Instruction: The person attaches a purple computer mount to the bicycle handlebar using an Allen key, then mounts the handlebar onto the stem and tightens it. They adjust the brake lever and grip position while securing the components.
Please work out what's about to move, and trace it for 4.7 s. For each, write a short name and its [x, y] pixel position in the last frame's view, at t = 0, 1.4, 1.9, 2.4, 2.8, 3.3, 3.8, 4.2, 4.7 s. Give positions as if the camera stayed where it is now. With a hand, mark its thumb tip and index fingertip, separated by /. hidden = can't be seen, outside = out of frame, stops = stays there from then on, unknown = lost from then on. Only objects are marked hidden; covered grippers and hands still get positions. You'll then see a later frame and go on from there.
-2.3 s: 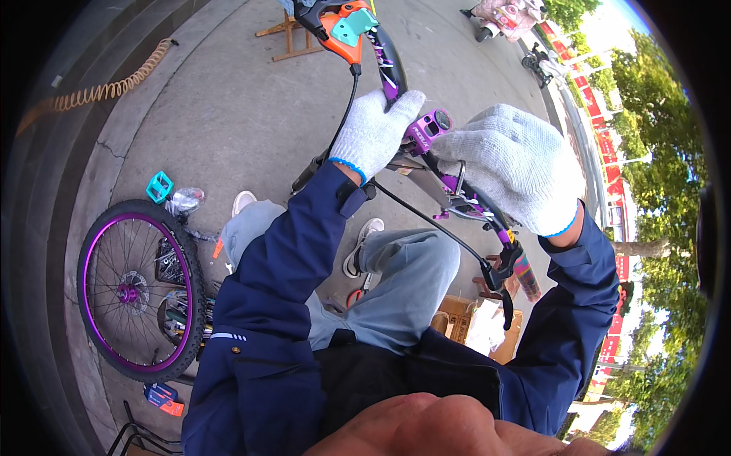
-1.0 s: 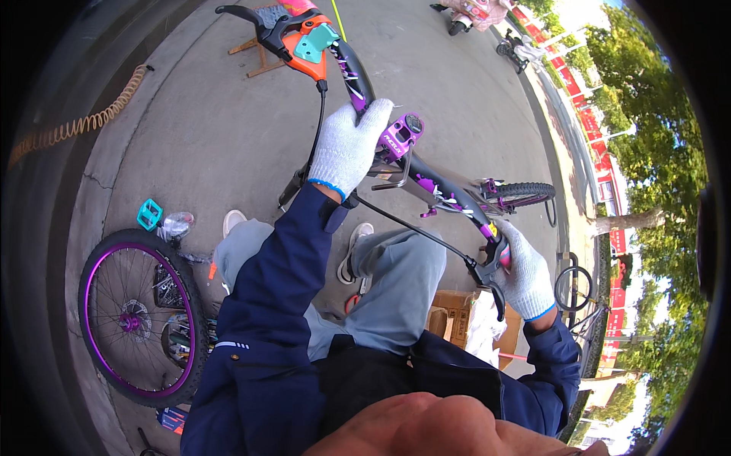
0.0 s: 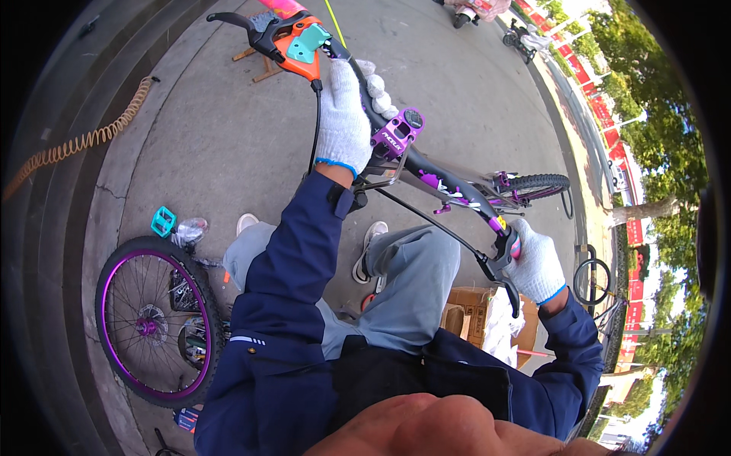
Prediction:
black and purple bicycle handlebar: [397, 148] [397, 145] [390, 142] [394, 142] [389, 143] [388, 142] [390, 141] [379, 134] [378, 134]
metal Allen key: [385, 182] [385, 182] [385, 182] [385, 164] [393, 155] [387, 148] [395, 147] [365, 136] [369, 137]
left hand: [333, 59]/[367, 71] [344, 57]/[368, 72] [345, 80]/[363, 82] [308, 187]/[305, 119] [336, 176]/[342, 146] [330, 169]/[337, 141] [339, 155]/[329, 140] [309, 154]/[299, 141] [312, 159]/[299, 145]
right hand: [508, 249]/[510, 229] [511, 253]/[504, 213] [519, 239]/[512, 212] [404, 155]/[394, 135] [385, 139]/[378, 131] [382, 136]/[378, 127] [383, 131]/[378, 127] [363, 118]/[361, 115] [371, 118]/[370, 117]

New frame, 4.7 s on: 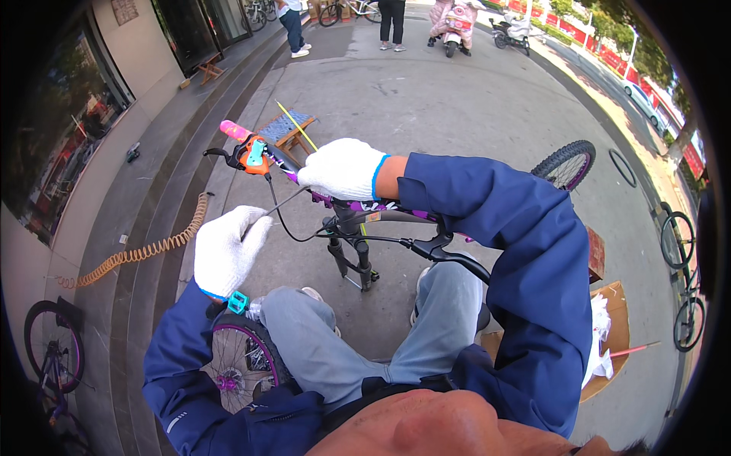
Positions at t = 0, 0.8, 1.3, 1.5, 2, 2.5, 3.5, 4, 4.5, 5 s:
metal Allen key: [287, 199] [288, 200] [284, 202] [288, 204] [286, 205] [284, 199] [283, 191] [360, 113] [560, 217] hidden
left hand: [266, 224]/[260, 219] [264, 211]/[270, 242] [259, 228]/[255, 218] [280, 229]/[273, 230] [280, 224]/[277, 241] [274, 218]/[274, 235] [260, 207]/[256, 198] [241, 230]/[243, 217] [344, 268]/[338, 259] [361, 235]/[363, 242]
right hand: [314, 185]/[319, 183] [310, 187]/[315, 185] [304, 184]/[317, 184] [307, 184]/[317, 183] [312, 185]/[314, 182] [314, 186]/[316, 185] [313, 188]/[309, 183] [377, 133]/[372, 128] [546, 228]/[531, 218] [387, 234]/[391, 231]

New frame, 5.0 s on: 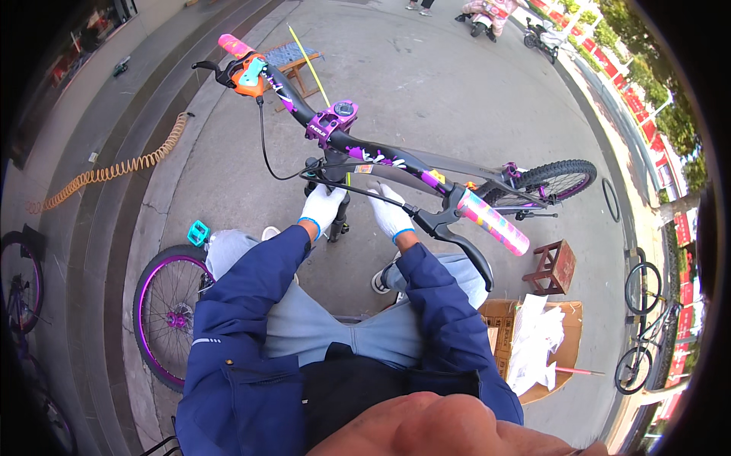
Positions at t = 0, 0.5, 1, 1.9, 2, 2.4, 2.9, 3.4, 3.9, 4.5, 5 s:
black and purple bicycle handlebar: [327, 131] [327, 131] [330, 132] [338, 127] [338, 128] [341, 127] [351, 131] [382, 121] [378, 117] [368, 117] [372, 122]
neon yellow brake cable: [314, 74] [299, 90] [399, 249] [430, 228] [429, 212] [425, 155] [384, 130] [413, 118] [419, 131] [447, 150] [454, 193]
left hand: [343, 185]/[343, 192] [341, 187]/[338, 192] [342, 186]/[337, 191] [355, 185]/[341, 182] [357, 184]/[343, 181] [360, 186]/[353, 183] [364, 187]/[361, 180] [383, 186]/[380, 184] [373, 186]/[363, 180] [342, 177]/[336, 166] [282, 190]/[285, 181]
right hand: [371, 190]/[374, 187] [359, 186]/[361, 187] [400, 241]/[395, 244] [425, 215]/[421, 216] [424, 202]/[423, 201] [413, 160]/[411, 157] [373, 146]/[374, 128] [397, 137]/[396, 127] [409, 144]/[415, 136] [440, 161]/[440, 153] [373, 244]/[378, 241]

